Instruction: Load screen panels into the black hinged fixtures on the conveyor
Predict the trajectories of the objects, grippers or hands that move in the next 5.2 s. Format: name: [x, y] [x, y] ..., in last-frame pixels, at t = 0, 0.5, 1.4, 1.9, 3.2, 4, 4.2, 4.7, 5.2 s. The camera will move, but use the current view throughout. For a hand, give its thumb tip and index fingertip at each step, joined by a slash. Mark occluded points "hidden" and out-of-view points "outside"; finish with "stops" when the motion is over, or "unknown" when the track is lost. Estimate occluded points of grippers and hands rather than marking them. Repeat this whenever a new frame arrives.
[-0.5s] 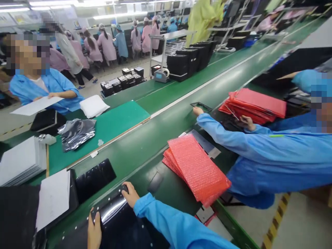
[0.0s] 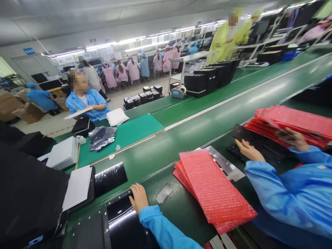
glossy black screen panel: [126, 223] [123, 237] [118, 234] hidden hidden hidden hidden hidden hidden
black studded fixture lid: [88, 234] [88, 234] outside [120, 240] [119, 228] hidden hidden hidden hidden
black studded fixture lid: outside outside outside outside outside [113, 246] [125, 235] [123, 226] [123, 226]
black studded fixture base: hidden hidden hidden hidden hidden [120, 248] [129, 239] stops
flat metal pry blade: [164, 194] [164, 194] [164, 194] [164, 194] [164, 194] [164, 194] [164, 194] [155, 210] [148, 212]
right hand: [129, 197]/[126, 188] [124, 205]/[118, 202] outside [133, 237]/outside outside/[89, 237] [132, 246]/[134, 234] [151, 223]/[149, 208] [153, 223]/[150, 209] [150, 223]/[146, 214]

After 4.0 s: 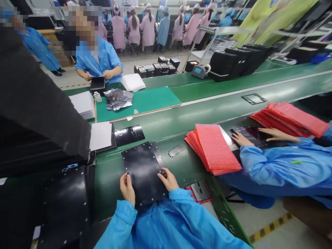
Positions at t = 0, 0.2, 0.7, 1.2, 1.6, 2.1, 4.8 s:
black studded fixture lid: [144, 173] [153, 168] [151, 163] [151, 163] [135, 174] [134, 174] [112, 179]
black studded fixture base: [145, 176] [152, 173] [152, 172] [152, 171] [153, 171] [151, 171] [151, 169]
flat metal pry blade: [176, 150] [176, 150] [169, 160] [163, 161] [172, 165] stops
left hand: [126, 176]/[126, 174] [140, 170]/[135, 168] [167, 173]/[157, 163] [173, 178]/[158, 163] [147, 183]/[135, 165] [139, 180]/[133, 167] [54, 244]/[61, 245]
right hand: [157, 175]/[157, 170] [170, 165]/[168, 157] [169, 166]/[167, 159] [168, 165]/[165, 161] [163, 168]/[160, 159] [159, 175]/[158, 167] [158, 150]/[159, 153]

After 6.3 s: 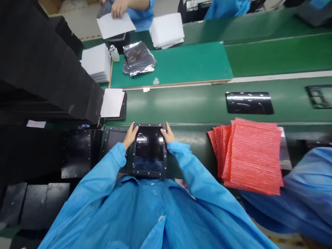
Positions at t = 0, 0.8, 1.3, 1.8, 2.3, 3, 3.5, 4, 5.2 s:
black studded fixture lid: [113, 142] [113, 142] [113, 149] [121, 149] [140, 161] [149, 153] [148, 157] [144, 155] hidden
glossy black screen panel: [149, 149] [151, 151] [159, 145] [159, 145] [159, 145] hidden hidden hidden hidden
black studded fixture lid: [77, 153] [77, 153] [77, 153] [77, 153] [77, 153] [77, 153] [79, 156] [94, 161] [148, 153]
left hand: [137, 132]/[135, 126] [148, 177]/[152, 176] [123, 157]/[121, 149] [118, 153]/[111, 146] [142, 180]/[145, 175] [138, 177]/[130, 166] [85, 157]/[84, 151] [78, 165]/[77, 163] [162, 163]/[157, 150]
right hand: [160, 134]/[162, 127] [152, 132]/[148, 131] [150, 147]/[147, 140] [153, 182]/[148, 169] [150, 158]/[147, 155] [164, 128]/[162, 125] [152, 135]/[152, 130] [102, 156]/[106, 153] [173, 160]/[182, 149]

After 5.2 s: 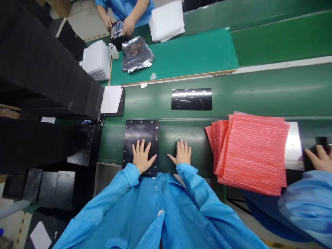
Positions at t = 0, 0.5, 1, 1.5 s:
black studded fixture lid: [141, 145] [141, 145] [135, 143] [126, 145]
black studded fixture base: hidden hidden [148, 149] [140, 147]
left hand: [154, 155]/[150, 143] [156, 157]/[149, 143] [143, 159]/[137, 137] [125, 150]/[125, 138]
right hand: [167, 153]/[177, 143] [167, 151]/[169, 143] [164, 146]/[165, 137] [151, 150]/[159, 139]

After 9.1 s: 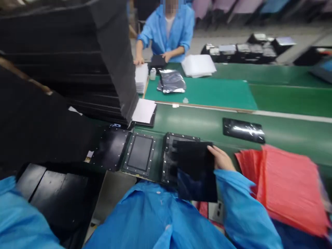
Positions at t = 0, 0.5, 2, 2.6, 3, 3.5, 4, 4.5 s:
black studded fixture lid: [139, 153] [139, 153] [139, 153] [139, 153] [143, 151] [150, 157] [170, 160] [189, 163]
glossy black screen panel: hidden hidden [174, 162] [180, 165] [182, 159] [182, 159] [182, 159] hidden

